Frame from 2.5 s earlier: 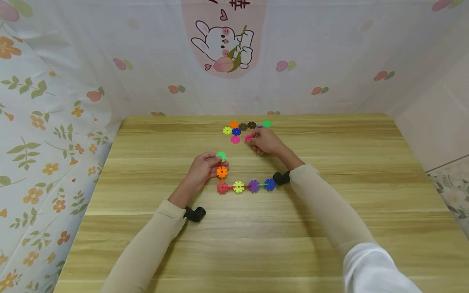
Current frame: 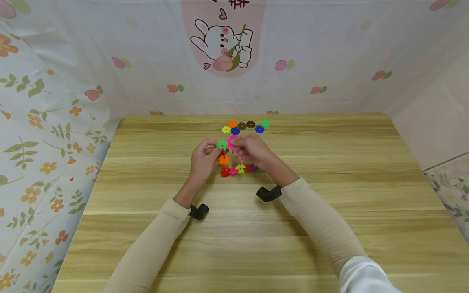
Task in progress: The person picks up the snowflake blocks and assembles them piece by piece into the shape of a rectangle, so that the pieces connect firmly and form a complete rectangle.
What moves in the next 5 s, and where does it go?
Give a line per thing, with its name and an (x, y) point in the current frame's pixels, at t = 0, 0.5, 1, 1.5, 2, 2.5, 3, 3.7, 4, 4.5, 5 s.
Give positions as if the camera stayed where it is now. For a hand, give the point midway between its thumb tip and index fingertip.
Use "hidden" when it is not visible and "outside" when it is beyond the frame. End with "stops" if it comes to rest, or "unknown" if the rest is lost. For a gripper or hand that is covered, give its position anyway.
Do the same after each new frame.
blue snowflake block: (259, 129) (259, 129) (259, 129) (259, 129) (259, 129) (259, 129) (261, 134) (258, 137) (258, 138) (253, 142) (249, 147)
right hand: (234, 145) (233, 147) (239, 144) (255, 126) (262, 124) (261, 127) (263, 136) (262, 138) (261, 140) (257, 145) (253, 151)

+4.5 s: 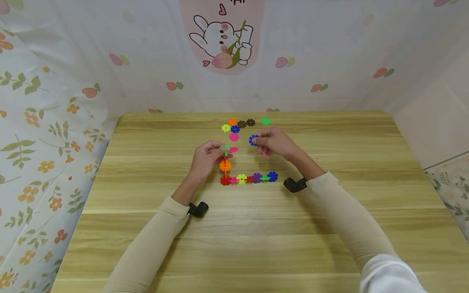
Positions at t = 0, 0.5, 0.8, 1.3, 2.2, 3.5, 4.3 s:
blue snowflake block: (254, 141) (249, 146) (246, 147) (242, 148) (241, 150) (234, 150) (232, 152)
right hand: (257, 143) (253, 150) (250, 151) (247, 153) (245, 154) (251, 125) (253, 119)

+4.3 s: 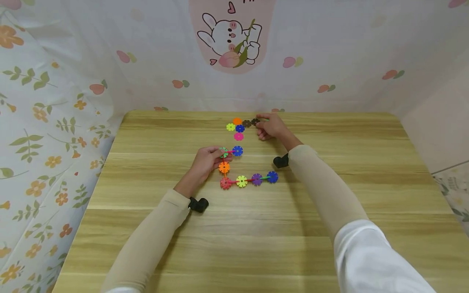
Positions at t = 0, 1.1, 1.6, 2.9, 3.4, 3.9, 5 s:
brown snowflake block: (255, 122) (260, 133) (255, 141) (247, 148) (248, 148) (250, 148) (248, 157)
left hand: (229, 150) (228, 150) (228, 151) (228, 151) (228, 151) (229, 150) (238, 155)
right hand: (258, 118) (265, 135) (259, 144) (248, 153) (248, 154) (249, 153) (257, 146)

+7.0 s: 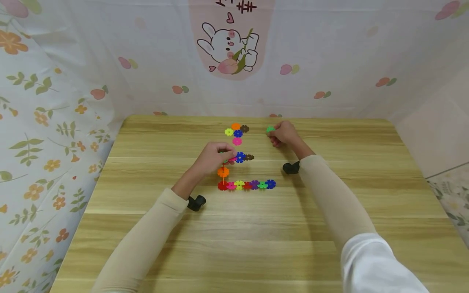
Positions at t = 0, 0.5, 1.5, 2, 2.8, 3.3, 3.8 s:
multicolored snowflake block assembly: (224, 172) (223, 173) (221, 170) (221, 170) (220, 173) (215, 172) (211, 172)
blue snowflake block: (240, 157) (240, 157) (237, 155) (238, 154) (235, 156) (232, 156) (229, 157)
brown snowflake block: (249, 157) (249, 158) (247, 154) (247, 155) (243, 154) (239, 156) (237, 157)
green snowflake block: (270, 129) (268, 139) (261, 150) (256, 154) (251, 153) (248, 155) (245, 156)
right hand: (272, 133) (271, 140) (263, 153) (259, 156) (255, 159) (256, 154) (252, 140)

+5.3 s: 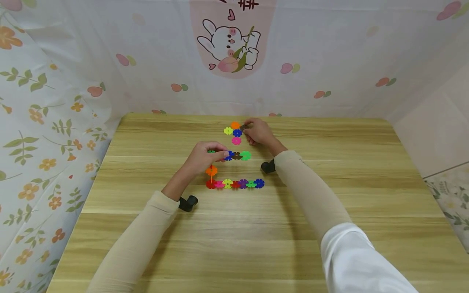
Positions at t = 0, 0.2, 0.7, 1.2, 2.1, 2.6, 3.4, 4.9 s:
brown snowflake block: (244, 127) (245, 128) (250, 130) (254, 134) (255, 147) (256, 151) (252, 151) (251, 154)
right hand: (246, 127) (248, 129) (252, 134) (257, 137) (258, 149) (258, 153) (256, 153) (251, 155)

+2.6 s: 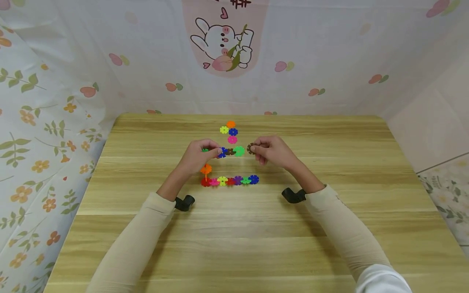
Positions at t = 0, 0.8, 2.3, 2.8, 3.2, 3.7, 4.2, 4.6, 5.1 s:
multicolored snowflake block assembly: (207, 169) (206, 170) (205, 175) (204, 180) (202, 186) (206, 189) (212, 190) (213, 191) (216, 192)
blue snowflake block: (222, 152) (222, 152) (220, 159) (220, 164) (214, 164) (209, 164) (206, 166) stops
brown snowflake block: (231, 151) (230, 152) (229, 156) (225, 157) (222, 159) (214, 158) (209, 158) stops
green snowflake block: (240, 151) (238, 151) (236, 154) (235, 157) (228, 155) (220, 151) (212, 151) stops
brown snowflake block: (251, 149) (247, 149) (246, 152) (243, 154) (234, 150) (223, 144) (214, 142) stops
left hand: (223, 151) (223, 150) (228, 152) (236, 156) (229, 154) (219, 152) (211, 153) stops
right hand: (254, 151) (252, 152) (246, 154) (244, 155) (246, 148) (243, 135) (237, 137) (234, 138) (242, 143)

